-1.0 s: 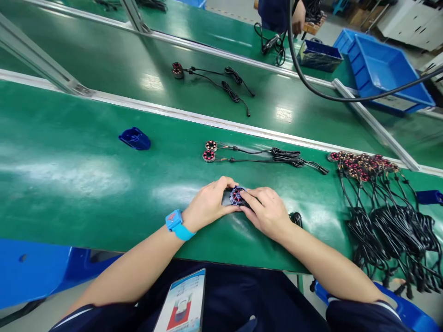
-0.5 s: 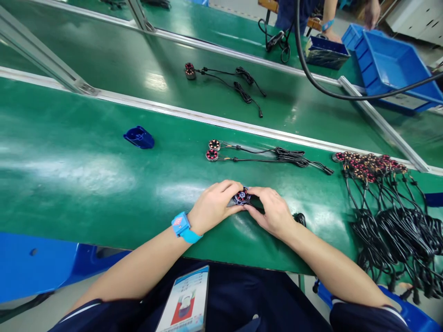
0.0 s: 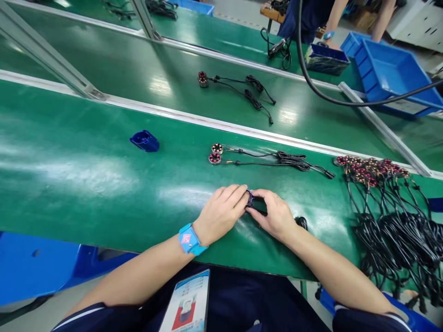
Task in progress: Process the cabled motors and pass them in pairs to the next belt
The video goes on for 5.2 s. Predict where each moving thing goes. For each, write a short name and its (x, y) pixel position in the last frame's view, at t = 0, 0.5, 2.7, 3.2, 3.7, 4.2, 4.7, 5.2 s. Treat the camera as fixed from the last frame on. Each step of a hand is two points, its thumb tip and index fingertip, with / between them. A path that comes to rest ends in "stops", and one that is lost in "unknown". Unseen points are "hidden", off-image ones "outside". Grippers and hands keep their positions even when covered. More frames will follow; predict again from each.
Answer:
cabled motor in blue housing: (252, 200) (251, 197) outside stops
copper motor with black cable: (204, 81) (204, 81) (204, 81) (258, 83) (254, 97) (222, 129) (216, 131) (219, 138)
pink motor with black cable: (202, 76) (202, 76) (202, 76) (258, 76) (253, 93) (218, 123) (215, 128) (220, 133)
right hand: (249, 208)/(252, 195) (249, 208)/(252, 193) (319, 129)/(327, 118) (299, 117)/(302, 113) (304, 120)/(305, 113) (283, 110)/(280, 108) (279, 136)/(280, 131) (298, 172)/(291, 155)

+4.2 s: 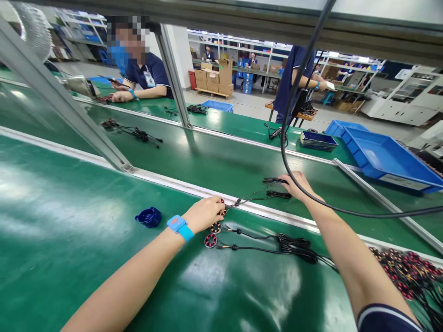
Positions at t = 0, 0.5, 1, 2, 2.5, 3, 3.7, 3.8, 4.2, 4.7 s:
pink motor with black cable: (210, 241) (210, 241) (213, 247) (241, 309) stops
copper motor with black cable: (215, 228) (215, 228) (216, 236) (244, 282) stops
copper motor with black cable: (222, 211) (216, 217) (217, 225) (252, 266) (254, 263) (253, 269) (248, 264) stops
pink motor with black cable: (221, 202) (217, 207) (221, 211) (257, 246) (257, 246) (257, 246) (257, 244) (256, 244) (257, 248) (256, 250)
left hand: (222, 216)/(221, 214) (220, 224)/(218, 218) (220, 232)/(221, 224) (249, 268)/(249, 264) (251, 271)/(251, 265) (251, 276)/(249, 271) (256, 252)/(255, 249) (255, 248)/(256, 248) (256, 251)/(261, 251) (257, 260)/(256, 256)
right hand: (283, 184)/(280, 181) (280, 212)/(281, 206) (305, 262)/(294, 237) (267, 278)/(261, 267) (260, 278)/(258, 269) (272, 276)/(264, 261) (267, 261)/(264, 243) (267, 262)/(264, 246) (267, 257)/(266, 258) (272, 252)/(267, 240)

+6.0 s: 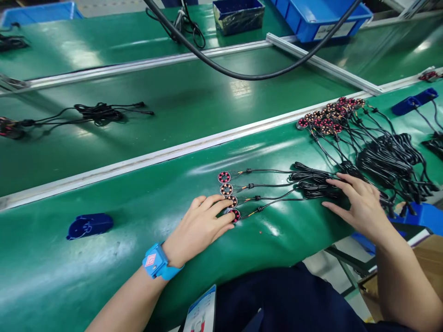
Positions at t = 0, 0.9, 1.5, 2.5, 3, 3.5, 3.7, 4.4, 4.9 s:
pink motor with black cable: (234, 215) (226, 206) (223, 210) stops
pink motor with black cable: (7, 129) (7, 129) (7, 129) (7, 117) (54, 121) (171, 117) (198, 130) (211, 152) (214, 152)
copper motor with black cable: (2, 123) (2, 123) (2, 123) (14, 106) (79, 111) (180, 114) (204, 124) (217, 140) (218, 140)
left hand: (233, 223)/(233, 219) (231, 208)/(223, 210) (255, 267)/(239, 263) unknown
right hand: (327, 200)/(329, 181) (311, 186)/(314, 172) (220, 155)/(214, 137) (148, 105)/(150, 93) (209, 121)/(212, 110) (274, 127)/(277, 117) (304, 137)/(308, 129) (225, 145)/(226, 154) (228, 144)/(225, 150)

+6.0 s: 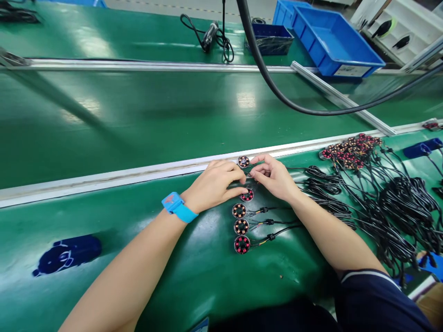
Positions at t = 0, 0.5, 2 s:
pink motor with black cable: (247, 195) (241, 196) (237, 198)
left hand: (248, 192)/(244, 185) (243, 200)/(240, 196) (237, 173)/(241, 161)
right hand: (252, 174)/(251, 164) (258, 167)/(254, 162) (253, 159)/(251, 164)

